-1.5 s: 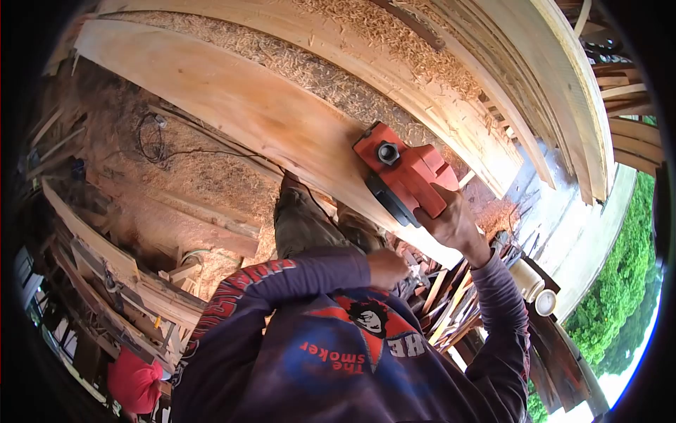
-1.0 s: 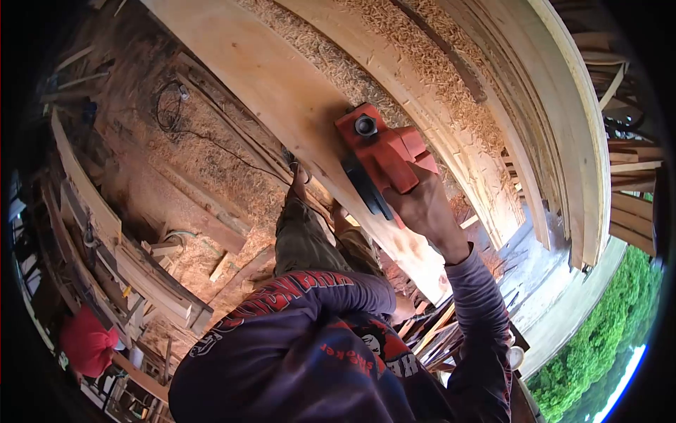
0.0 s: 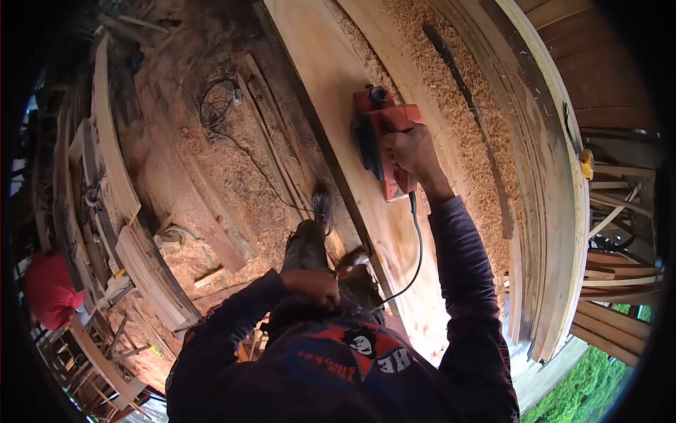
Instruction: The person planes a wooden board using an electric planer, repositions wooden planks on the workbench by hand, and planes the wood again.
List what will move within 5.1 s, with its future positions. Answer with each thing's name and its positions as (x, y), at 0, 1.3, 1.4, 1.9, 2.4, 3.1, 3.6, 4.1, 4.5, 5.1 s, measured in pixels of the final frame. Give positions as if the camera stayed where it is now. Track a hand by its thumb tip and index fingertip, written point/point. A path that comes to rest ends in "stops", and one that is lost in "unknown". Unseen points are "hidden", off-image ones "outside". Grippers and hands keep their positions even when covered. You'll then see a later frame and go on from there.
red electric planer: (384, 140) outside outside outside outside (344, 109) (366, 294) (365, 382) (351, 384) (347, 370)
long pale wooden plank: (420, 90) (420, 90) (420, 90) (420, 90) (420, 90) (420, 90) (420, 90) (420, 90) (482, 223) (487, 259)
black power cord: (401, 291) (294, 76) (287, 57) (266, 17) (259, 14) (299, 165) (322, 283) (342, 362) hidden hidden
left hand: (326, 310)/(334, 308) (211, 120)/(214, 120) (205, 98)/(208, 100) (208, 57)/(211, 60) (205, 57)/(208, 58) (217, 121)/(221, 122) (294, 164)/(298, 165) (447, 266)/(466, 253) (465, 301)/(483, 300) (473, 332)/(477, 330)
right hand: (389, 138)/(393, 145) outside outside outside outside (345, 122)/(353, 122) (355, 306)/(363, 309) (361, 387)/(362, 385) (347, 389)/(354, 385) (342, 368)/(342, 366)

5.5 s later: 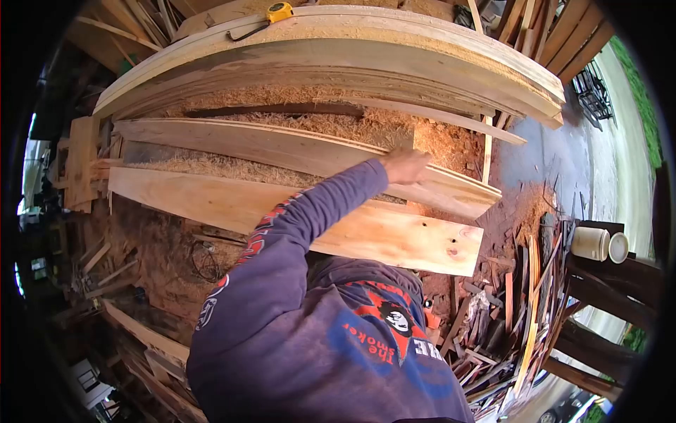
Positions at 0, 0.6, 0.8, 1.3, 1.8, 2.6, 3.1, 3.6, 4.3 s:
red electric planer: (430, 315) (418, 313) (411, 316) hidden hidden (414, 313) (443, 324) (402, 217) (294, 226)
long pale wooden plank: (306, 151) (349, 163) (360, 170) (264, 198) (283, 191) (298, 220) (208, 209) stops
black power cord: hidden hidden hidden hidden hidden hidden hidden (383, 288) (320, 274)
left hand: (424, 185)/(417, 167) (328, 147)/(304, 132) (342, 141)/(314, 138) (376, 223)/(362, 201) (254, 144)/(247, 153) (271, 165)/(270, 148) (357, 288)/(365, 277) (345, 289)/(348, 282) (295, 290)/(297, 285)
right hand: (421, 321)/(423, 314) (408, 327)/(407, 328) (400, 333)/(399, 333) (410, 314)/(410, 313) (411, 306)/(411, 304) (406, 317)/(407, 313) (437, 357)/(444, 350) (413, 263)/(424, 246) (311, 243)/(314, 239)

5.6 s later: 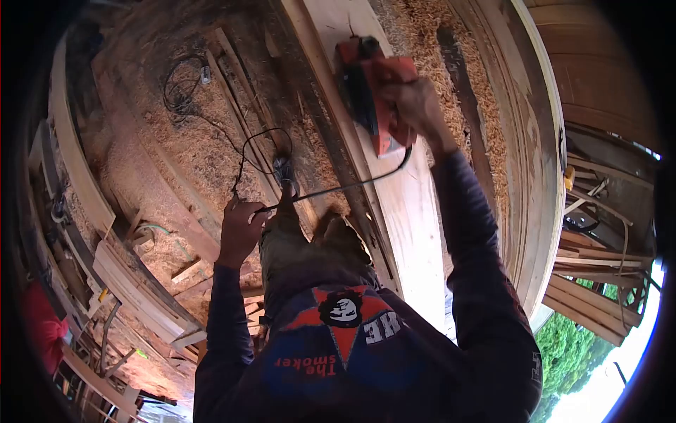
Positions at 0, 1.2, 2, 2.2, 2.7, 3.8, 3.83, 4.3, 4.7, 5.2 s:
red electric planer: (377, 95) (425, 245) (361, 60) (352, 40) outside (348, 18) (354, 32) outside outside outside
black power cord: (338, 188) (401, 300) (334, 160) (324, 142) (288, 70) (297, 74) (308, 81) (307, 76) (300, 51) outside
left hand: (266, 213)/(262, 211) (361, 292)/(360, 287) (255, 175)/(257, 172) (241, 167)/(243, 163) (211, 109)/(211, 108) (227, 71)/(230, 71) (234, 76)/(237, 76) (235, 78)/(236, 78) (230, 77)/(230, 79) (234, 22)/(233, 26)
right hand: (385, 96)/(384, 91) (425, 275)/(433, 274) (366, 74)/(371, 80) (355, 45)/(359, 50) outside (355, 42)/(347, 24) (359, 54)/(355, 40) (339, 6)/(349, 15) outside outside

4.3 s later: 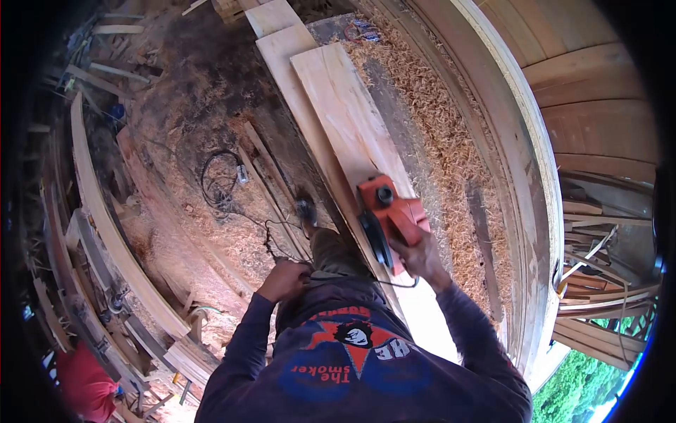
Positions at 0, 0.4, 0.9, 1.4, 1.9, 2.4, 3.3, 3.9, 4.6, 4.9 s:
red electric planer: (392, 220) (356, 144) (321, 75) (417, 277) (393, 179) (338, 75) (389, 203) (321, 87) (431, 326) (432, 315)
black power cord: (364, 279) (355, 246) (327, 182) (409, 314) (388, 248) (346, 146) (385, 263) (321, 145) (413, 361) (410, 353)
left hand: (309, 281)/(309, 277) (304, 277)/(303, 276) (300, 242)/(298, 239) (375, 268)/(377, 263) (385, 146)/(392, 145) (332, 44)/(332, 42) (384, 194)/(389, 182) (305, 46)/(309, 38) (433, 319)/(437, 309) (432, 299)/(439, 291)
right hand: (391, 242)/(397, 235) (351, 149)/(351, 147) (312, 50)/(314, 57) (415, 301)/(421, 292) (378, 195)/(385, 190) (321, 68)/(326, 74) (383, 229)/(393, 225) (309, 70)/(310, 73) (428, 343)/(432, 329) (429, 328)/(432, 313)

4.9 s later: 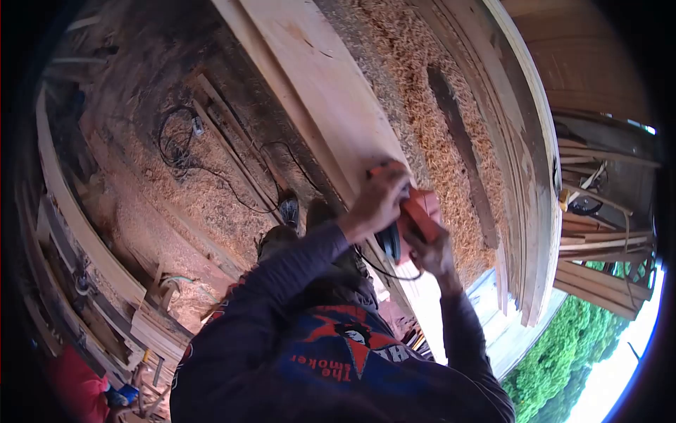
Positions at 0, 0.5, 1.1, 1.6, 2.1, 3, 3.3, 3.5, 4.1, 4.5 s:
red electric planer: (407, 215) (396, 184) (440, 303) (402, 200) (356, 123) (453, 346) (450, 328) (446, 305) (442, 318) (455, 363)
black power cord: (386, 274) (394, 258) (403, 262) (412, 265) hidden hidden hidden hidden hidden hidden
left hand: (404, 192)/(410, 178) (386, 140)/(389, 126) (436, 300)/(444, 294) (381, 176)/(392, 164) (322, 81)/(323, 65) (448, 347)/(455, 342) (443, 325)/(451, 320) (435, 295)/(446, 289) (429, 311)/(436, 300) (450, 365)/(454, 360)
right hand: (406, 233)/(406, 212) (396, 188)/(399, 184) (434, 326)/(440, 321) (392, 223)/(401, 216) (341, 129)/(338, 125) (448, 362)/(450, 358) (442, 350)/(445, 337) (438, 327)/(439, 316) (440, 341)/(439, 332) (451, 378)/(453, 373)

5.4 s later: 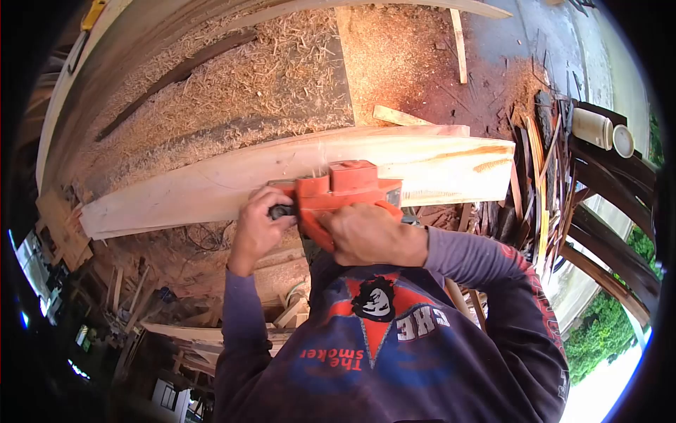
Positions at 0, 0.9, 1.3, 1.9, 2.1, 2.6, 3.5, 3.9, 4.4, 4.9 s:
red electric planer: (336, 198) (524, 288) (517, 258) (471, 183) (438, 184) (299, 192) (444, 185) (315, 199) (252, 221) (447, 176)
long pale wooden plank: (285, 169) (322, 161) (286, 165) stops
black power cord: hidden (462, 283) (459, 289) (446, 255) (440, 241) (421, 200) hidden hidden (447, 184) (397, 201)
left hand: (291, 219)/(286, 204) (504, 202)/(503, 183) (475, 176)/(482, 162) (180, 183)/(163, 182) (181, 182)/(163, 182) (180, 183)/(163, 181) (179, 183)/(161, 182) (172, 192)/(156, 201) (409, 195)/(387, 177) (469, 183)/(465, 168)
right hand: (340, 244)/(330, 222) (530, 301)/(530, 297) (510, 287)/(517, 279) (504, 214)/(502, 204) (471, 217)/(466, 200) (302, 232)/(297, 213) (483, 212)/(473, 197) (341, 221)/(335, 205) (239, 227)/(231, 212) (483, 195)/(477, 198)

